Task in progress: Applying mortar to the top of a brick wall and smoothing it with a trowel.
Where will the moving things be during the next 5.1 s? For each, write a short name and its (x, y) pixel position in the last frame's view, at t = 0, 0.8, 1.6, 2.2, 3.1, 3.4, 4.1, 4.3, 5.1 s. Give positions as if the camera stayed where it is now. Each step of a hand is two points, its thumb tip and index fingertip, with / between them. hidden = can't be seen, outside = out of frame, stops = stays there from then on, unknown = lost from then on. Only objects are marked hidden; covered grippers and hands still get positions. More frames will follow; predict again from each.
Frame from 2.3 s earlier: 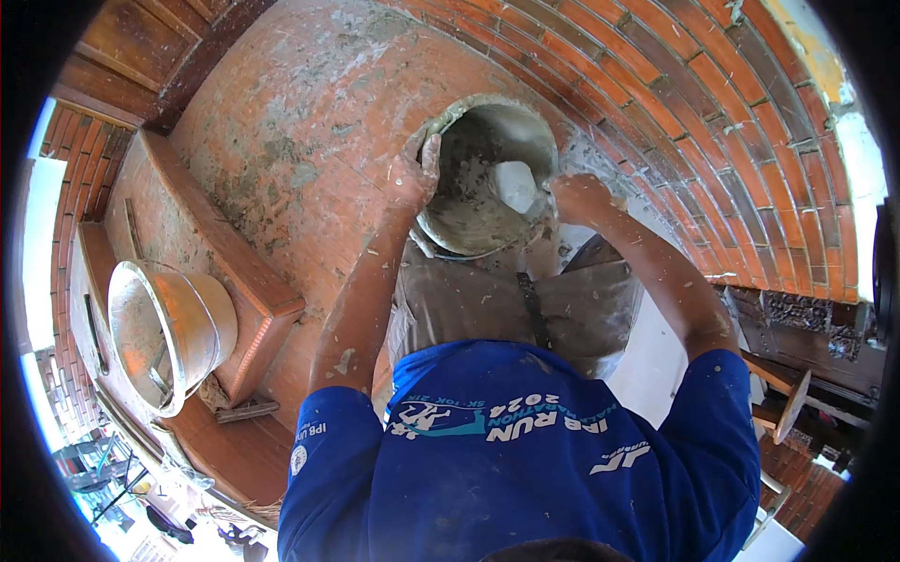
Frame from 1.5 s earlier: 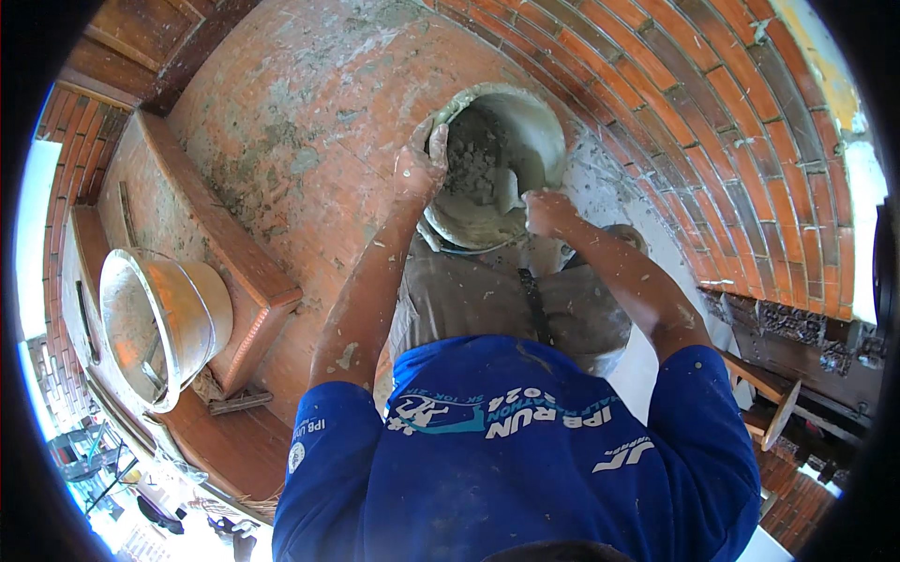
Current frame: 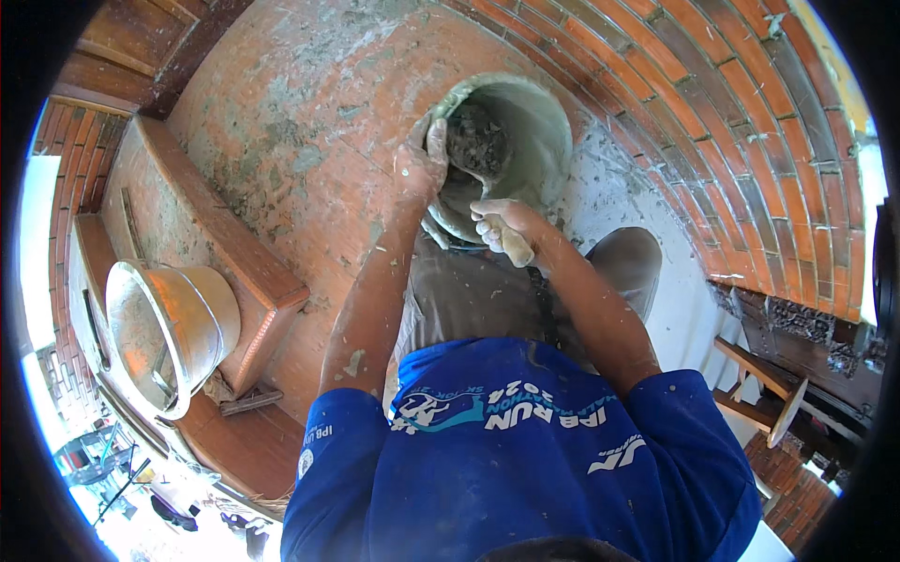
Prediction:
gray mortar bucket: (496, 160) (417, 234) stops
pointed trowel with wooden handle: (487, 200) (475, 177) stops
yellow water bucket holding tools: (169, 334) (169, 334) (159, 296) (274, 119) (381, 83) (383, 83) (392, 78) (397, 74) (385, 72)
left hand: (439, 123)/(430, 119) (181, 411)/(191, 368) (187, 379)/(176, 364) (235, 205)/(217, 183) (329, 161)/(299, 134) (333, 159)/(299, 126) (343, 160)/(312, 129) (347, 160)/(316, 122) (332, 152)/(303, 121)
right hand: (474, 205)/(479, 217) (533, 179)/(532, 181) (543, 179)/(542, 160) (471, 107)/(472, 82) (490, 75)/(491, 65) (494, 77)/(493, 64) (506, 75)/(508, 61) (513, 73)/(514, 60) (512, 59)/(516, 43)

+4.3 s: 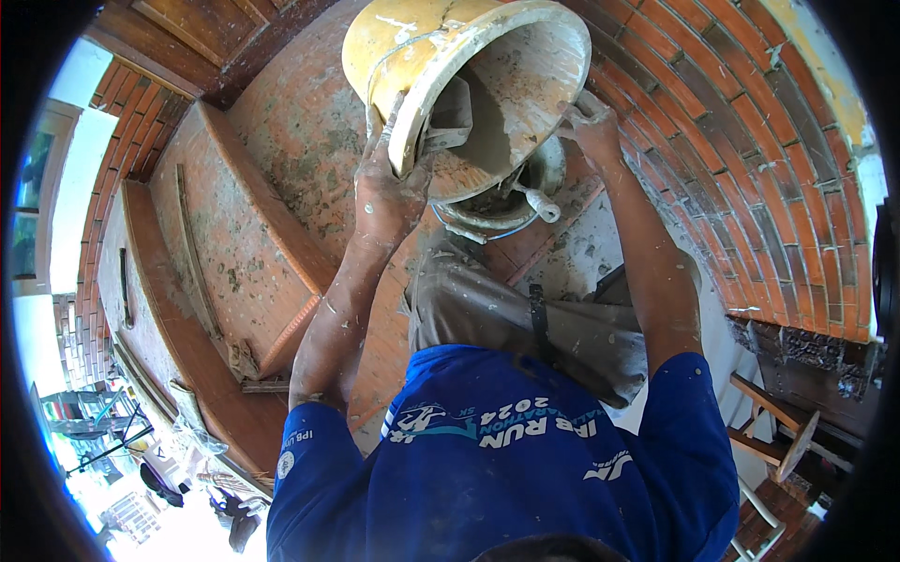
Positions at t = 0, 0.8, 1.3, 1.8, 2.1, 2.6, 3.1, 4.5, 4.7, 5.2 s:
gray mortar bucket: (506, 194) (506, 194) (506, 194) (506, 194) (506, 194) (486, 167) (519, 183) (505, 254) (495, 255) (489, 309)
pointed trowel with wooden handle: (522, 190) (522, 190) (519, 187) (522, 185) (509, 190) (509, 180) (538, 200) (571, 257) (553, 265) (557, 305)
yellow water bucket holding tools: (470, 93) (464, 88) (270, 151) (206, 278) stops
left hand: (423, 155)/(402, 120) (412, 145)/(391, 117) (252, 243)/(247, 229) (217, 325)/(207, 315) (300, 288)/(321, 275) (465, 144)/(471, 136) (428, 189)/(433, 189) (422, 255)/(426, 251) (424, 255)/(423, 251) (407, 272)/(413, 279)
right hand: (559, 105)/(560, 94) (559, 92)/(563, 79) (537, 193)/(547, 181) (536, 209)/(541, 200) (517, 205)/(520, 201) (511, 207)/(513, 201) (518, 214)/(519, 210) (599, 242)/(585, 247) (596, 262)/(580, 265) (585, 301)/(593, 307)

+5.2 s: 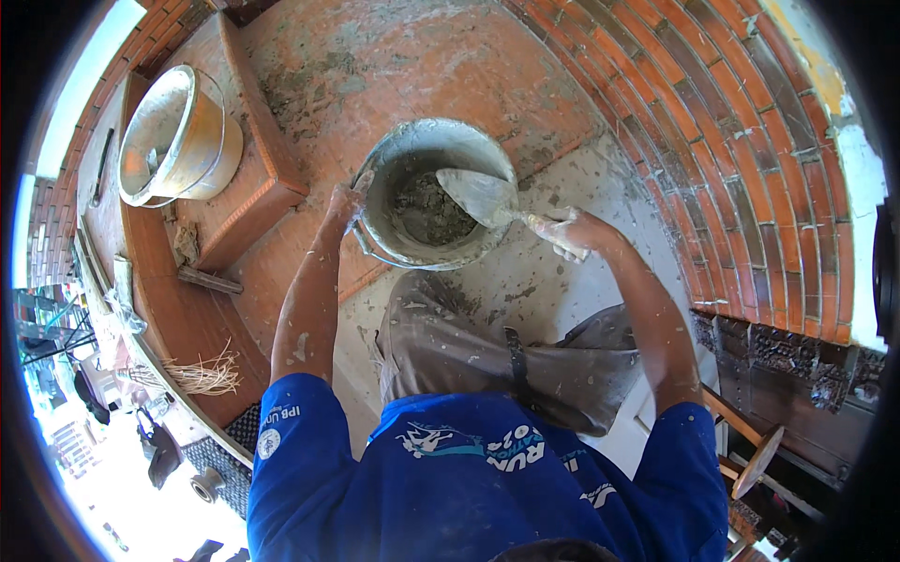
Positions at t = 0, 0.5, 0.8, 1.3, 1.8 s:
pointed trowel with wooden handle: (509, 212) (593, 212) (536, 207) (613, 204) (487, 186)
left hand: (367, 174)/(372, 187) (377, 165)/(375, 172) (380, 164)/(376, 170) (362, 170)/(371, 180) (378, 190)/(393, 188)
right hand: (540, 218)/(549, 235) (636, 247)/(636, 232) (562, 230)/(566, 232) (623, 229)/(629, 202) (540, 217)/(541, 198)

